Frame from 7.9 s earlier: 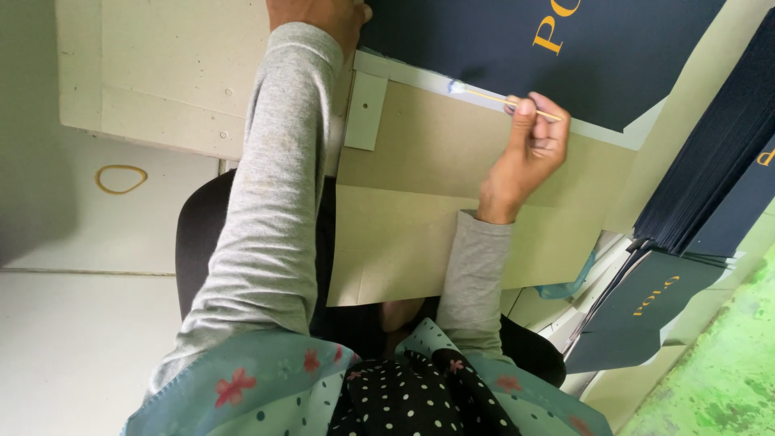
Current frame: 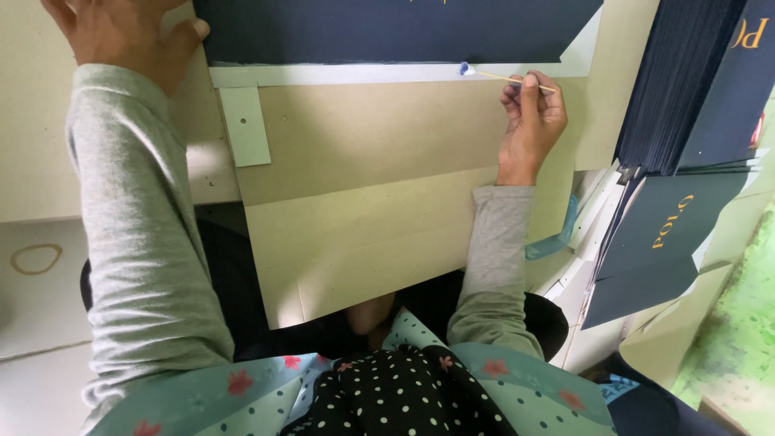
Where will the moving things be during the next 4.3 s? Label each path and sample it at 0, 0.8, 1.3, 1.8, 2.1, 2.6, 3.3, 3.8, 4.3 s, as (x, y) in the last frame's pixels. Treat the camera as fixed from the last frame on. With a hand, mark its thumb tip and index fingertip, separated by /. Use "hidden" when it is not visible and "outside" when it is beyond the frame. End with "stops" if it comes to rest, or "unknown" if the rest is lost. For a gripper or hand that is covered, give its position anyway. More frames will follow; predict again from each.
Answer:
wooden glue swab stick: (506, 79) (494, 81) (550, 87) (540, 89) (567, 88) (563, 95) (507, 94) (539, 92) (548, 87)
right hand: (530, 78)/(530, 75) (518, 81)/(521, 74) (568, 93)/(572, 90) (557, 93)/(561, 91) (584, 94)/(588, 90) (582, 99)/(585, 96) (504, 117)/(510, 106) (554, 110)/(554, 103) (561, 104)/(557, 97)

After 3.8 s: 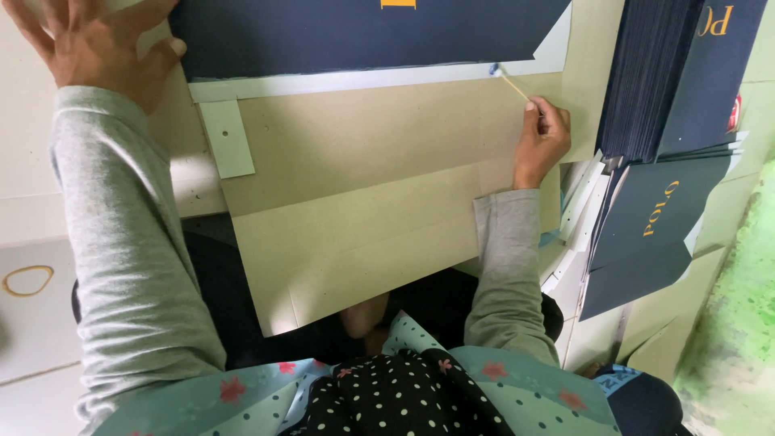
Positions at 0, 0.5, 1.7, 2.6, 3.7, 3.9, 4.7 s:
wooden glue swab stick: (516, 90) (525, 84) (533, 94) (557, 83) (536, 90) (551, 89) (572, 88)
right hand: (532, 105)/(531, 99) (538, 100)/(534, 93) (542, 112)/(541, 101) (563, 103)/(560, 91) (540, 115)/(540, 103) (554, 112)/(554, 100) (579, 113)/(576, 99)

